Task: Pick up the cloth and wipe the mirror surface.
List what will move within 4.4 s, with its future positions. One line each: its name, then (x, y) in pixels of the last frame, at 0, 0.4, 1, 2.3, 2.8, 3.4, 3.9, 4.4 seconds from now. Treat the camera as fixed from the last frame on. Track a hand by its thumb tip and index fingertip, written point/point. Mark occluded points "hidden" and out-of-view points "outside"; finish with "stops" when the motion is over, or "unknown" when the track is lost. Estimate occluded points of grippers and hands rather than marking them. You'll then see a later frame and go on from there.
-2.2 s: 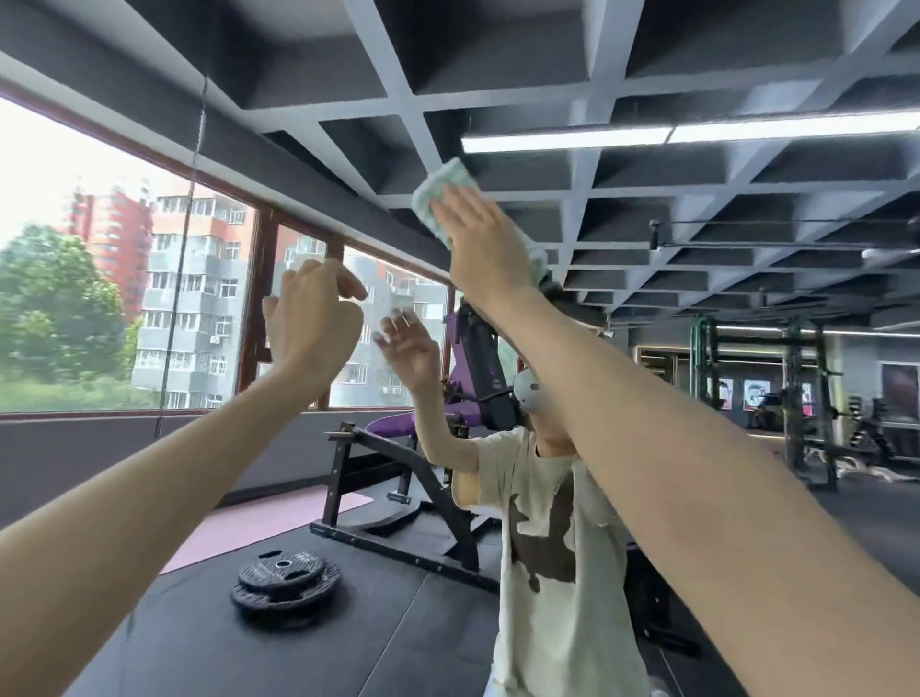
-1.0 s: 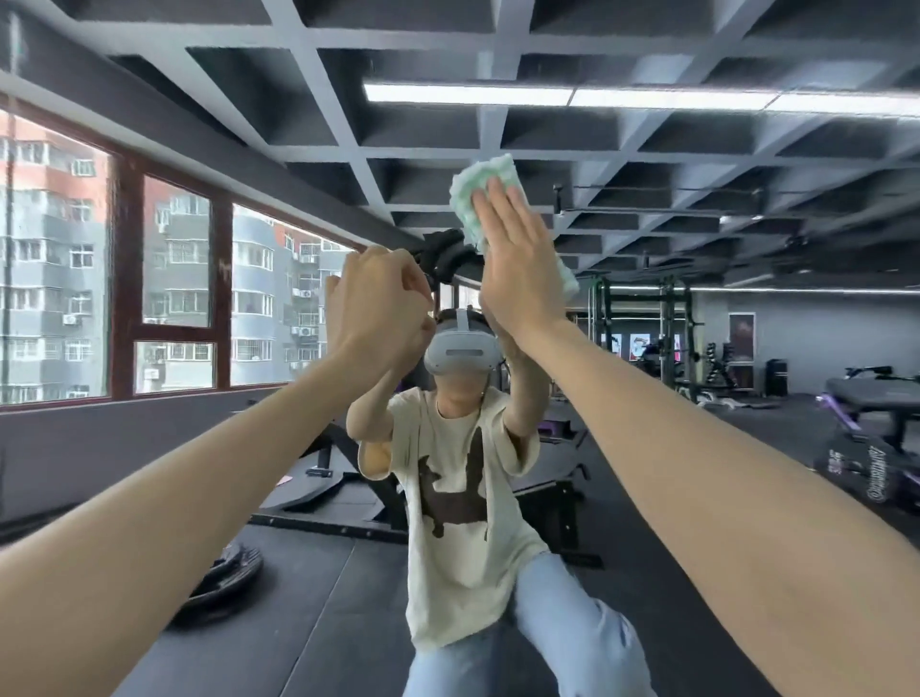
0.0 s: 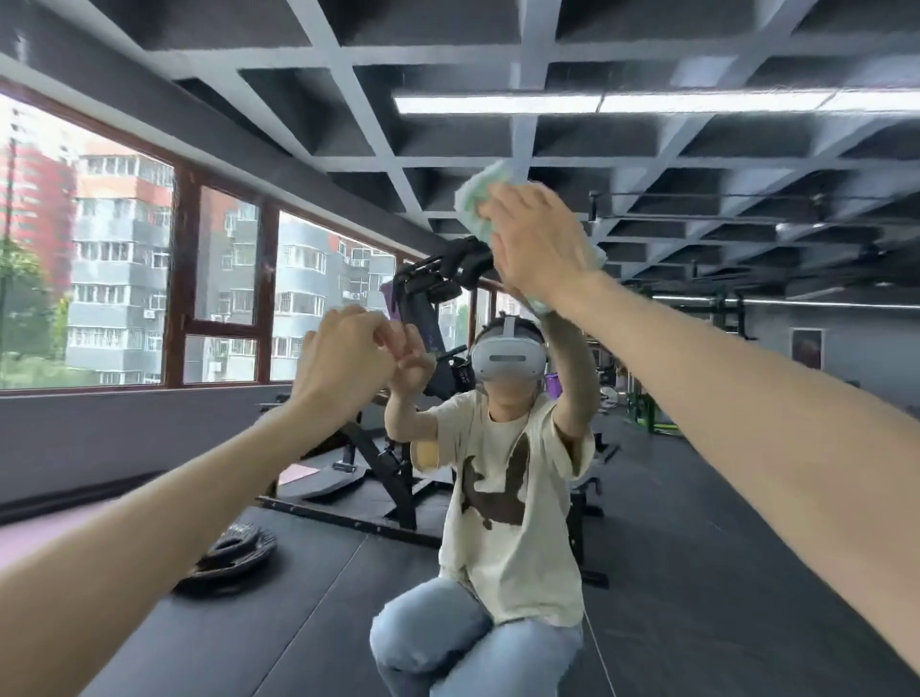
light green cloth: (510, 223) (440, 373) (447, 317) (314, 128) (166, 151) (83, 231) (75, 233) (204, 109)
left hand: (366, 354)/(401, 349) (344, 383)/(375, 375) (339, 391)/(368, 380) (101, 210)/(133, 210) (42, 278)/(68, 275) outside outside outside
right hand: (500, 222)/(490, 203) (414, 390)/(375, 364) (450, 320)/(388, 288) (321, 127)/(287, 60) (163, 153)/(117, 94) (34, 248)/outside (60, 240)/(8, 214) (186, 105)/(164, 54)

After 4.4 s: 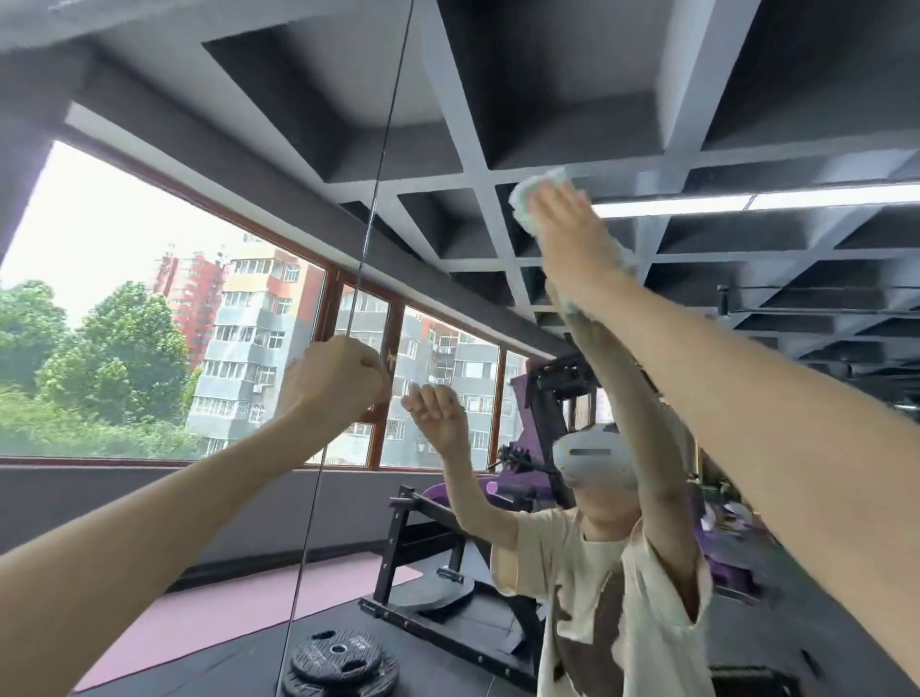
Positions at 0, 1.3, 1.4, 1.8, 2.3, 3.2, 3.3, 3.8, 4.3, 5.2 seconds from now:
light green cloth: (561, 233) (500, 470) (535, 478) (625, 441) (706, 364) outside (881, 535) outside outside outside
left hand: (355, 386)/(394, 393) (392, 441)/(436, 455) (425, 450)/(472, 465) (474, 464)/(525, 486) (516, 489)/(561, 506) (682, 545)/(758, 582) (714, 556)/(788, 591) outside outside outside
right hand: (551, 230)/(531, 185) (490, 469)/(443, 433) (540, 482)/(478, 453) (639, 444)/(578, 406) (690, 362)/(652, 327) outside (906, 549)/(813, 479) outside outside outside

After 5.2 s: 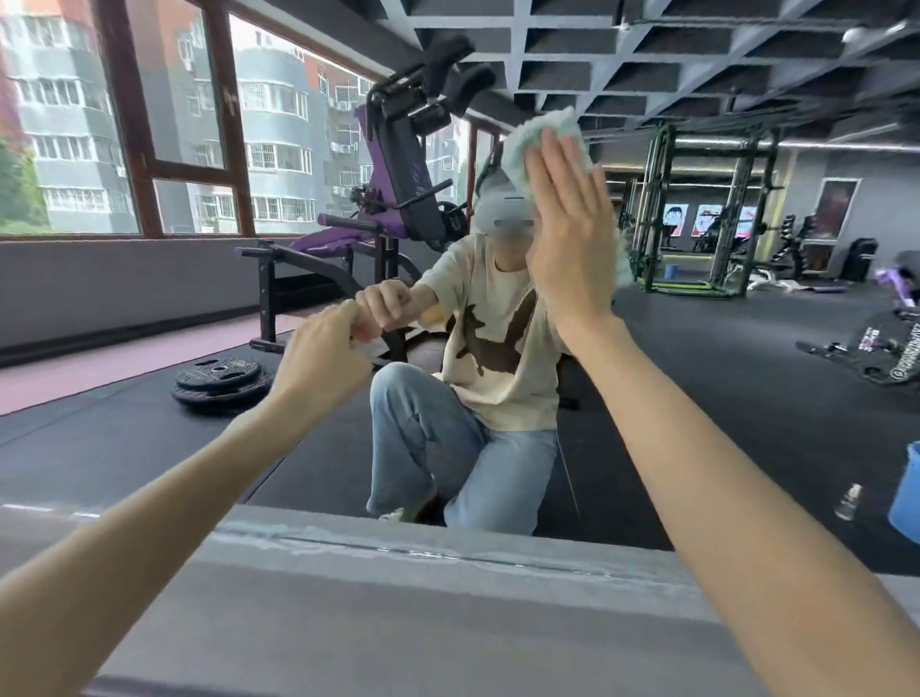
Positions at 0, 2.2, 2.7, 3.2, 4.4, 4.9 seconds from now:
light green cloth: (561, 194) (695, 467) (665, 375) (683, 363) (445, 522) (372, 127)
left hand: (339, 347)/(372, 329) (435, 516)/(454, 434) (457, 520)/(475, 437) (405, 526)/(417, 440) (306, 518)/(295, 441) (213, 400)/(226, 320)
right hand: (564, 204)/(545, 137) (687, 469)/(734, 438) (664, 385)/(691, 342) (688, 367)/(733, 314) (436, 532)/(409, 530) (376, 128)/(318, 89)

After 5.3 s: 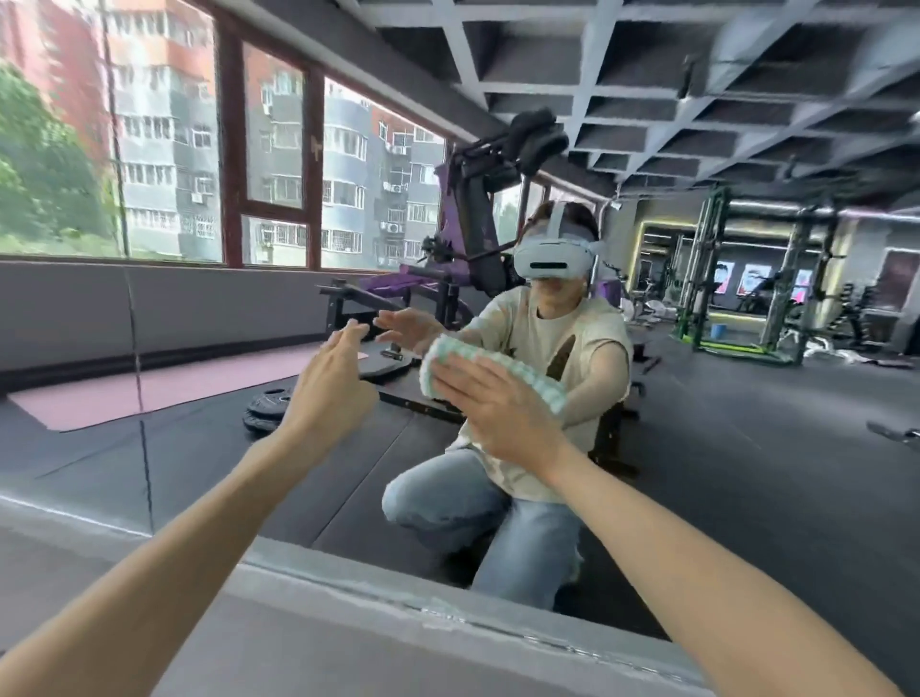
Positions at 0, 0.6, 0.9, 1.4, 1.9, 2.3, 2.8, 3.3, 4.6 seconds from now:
light green cloth: (492, 375) (456, 118) (391, 359) (360, 258) (365, 290) (403, 130) (415, 113) (433, 99) (223, 150)
left hand: (348, 385)/(361, 313) (259, 266)/(281, 200) (272, 327)/(293, 271) (241, 290)/(275, 237) (366, 276)/(373, 241) (433, 158)/(416, 102) (417, 157)/(419, 70) (455, 97)/(443, 51) (206, 129)/(191, 94)
right hand: (475, 402)/(440, 375) (464, 117)/(423, 57) (382, 377)/(344, 373) (342, 274)/(311, 219) (384, 275)/(353, 198) (506, 200)/(493, 134) (550, 191)/(546, 135) (546, 185)/(537, 219) (428, 203)/(429, 228)

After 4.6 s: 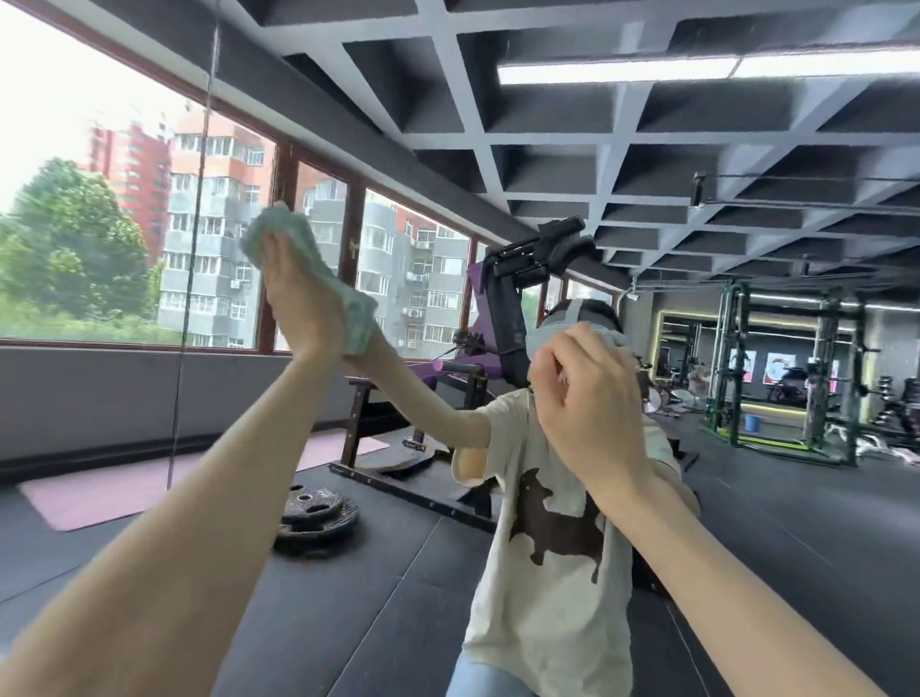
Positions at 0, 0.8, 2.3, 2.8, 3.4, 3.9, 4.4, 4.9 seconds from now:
light green cloth: (305, 277) (341, 272) (239, 649) (214, 515) (439, 487) (447, 369) (559, 337) (640, 447)
left hand: (292, 259)/(281, 225) (341, 265)/(317, 214) (234, 634)/(212, 627) (182, 491)/(174, 483) (435, 523)/(474, 485) (464, 388)/(469, 331) (526, 361)/(598, 321) (616, 456)/(701, 432)
right hand: (546, 348)/(541, 374) (499, 316)/(494, 341) (435, 433)/(437, 454) (412, 426)/(415, 445) (528, 416)/(521, 437) (611, 428)/(598, 450) (701, 502)/(681, 508) (816, 607)/(805, 563)

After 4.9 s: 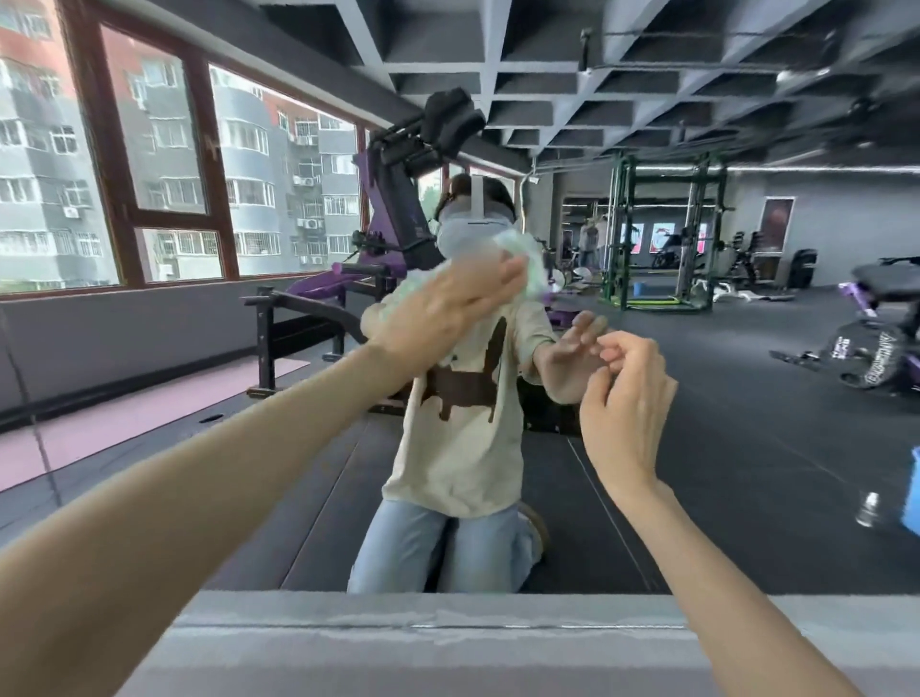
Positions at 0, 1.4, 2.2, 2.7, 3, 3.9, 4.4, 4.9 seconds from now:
light green cloth: (482, 280) (454, 415) (397, 571) (367, 483) (260, 491) (295, 368) (308, 498) (346, 580)
left hand: (464, 292)/(527, 258) (424, 428)/(480, 410) (409, 571)/(440, 577) (379, 504)/(379, 459) (272, 518)/(211, 479) (186, 616)/(214, 571) (133, 617)/(188, 578) (105, 598)/(146, 559)
right hand: (610, 374)/(603, 345) (576, 456)/(560, 427) (500, 511)/(478, 495) (426, 485)/(404, 467) (453, 477)/(434, 459) (303, 389)/(257, 354) (308, 528)/(284, 514) (358, 605)/(342, 596)

